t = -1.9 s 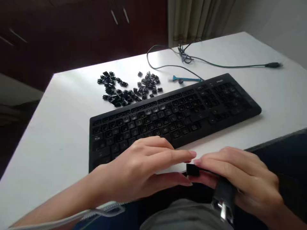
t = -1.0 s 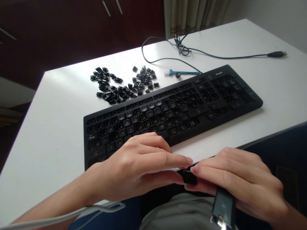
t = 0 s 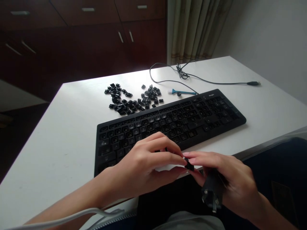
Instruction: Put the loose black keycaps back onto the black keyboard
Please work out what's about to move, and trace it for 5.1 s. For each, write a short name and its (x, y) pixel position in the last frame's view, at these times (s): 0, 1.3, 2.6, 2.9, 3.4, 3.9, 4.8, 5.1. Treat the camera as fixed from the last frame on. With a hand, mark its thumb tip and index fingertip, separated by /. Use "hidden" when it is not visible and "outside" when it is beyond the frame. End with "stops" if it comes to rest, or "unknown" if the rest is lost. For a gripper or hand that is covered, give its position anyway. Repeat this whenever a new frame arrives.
black tool with metal tip: (213, 190) (199, 150) (217, 99) (209, 103) (184, 128) (198, 147) (201, 154) (198, 92)
black keycap: (189, 165) (173, 140) hidden hidden hidden hidden hidden hidden
left hand: (182, 170)/(190, 166) (167, 140)/(170, 138) (176, 149)/(175, 138) (158, 126)/(161, 124) (155, 123)/(157, 121) (154, 124)/(157, 122) (146, 116)/(149, 113) (145, 116)/(149, 113)
right hand: (196, 171)/(191, 164) (193, 141)/(179, 143) (212, 84)/(204, 105) (192, 91)/(186, 111) (164, 115)/(185, 146) (184, 146)/(172, 137) (190, 147)/(181, 143) (188, 95)/(186, 92)

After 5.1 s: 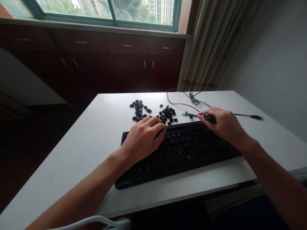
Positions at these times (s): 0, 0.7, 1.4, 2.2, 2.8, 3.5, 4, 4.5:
black tool with metal tip: (209, 118) (194, 123) (194, 124) (192, 127) (191, 124) (220, 161) (220, 167) (220, 171)
black keycap: hidden hidden (175, 125) (174, 126) (174, 123) hidden hidden (195, 157)
left hand: (165, 131)/(167, 129) (158, 125)/(159, 123) (175, 135)/(174, 124) (171, 129)/(172, 123) (169, 123)/(169, 120) (138, 174)/(144, 165) (184, 170)/(189, 162) (198, 162)/(195, 154)
right hand: (201, 119)/(199, 116) (187, 135)/(184, 130) (181, 127)/(174, 118) (180, 131)/(173, 124) (180, 128)/(173, 121) (212, 161)/(203, 160) (210, 163)/(201, 159) (210, 164)/(200, 159)

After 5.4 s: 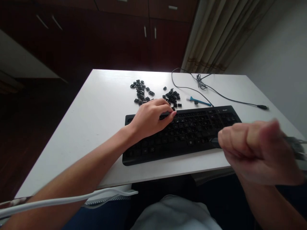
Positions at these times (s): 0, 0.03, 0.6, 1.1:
black tool with metal tip: (291, 147) (292, 150) (207, 172) (194, 175)

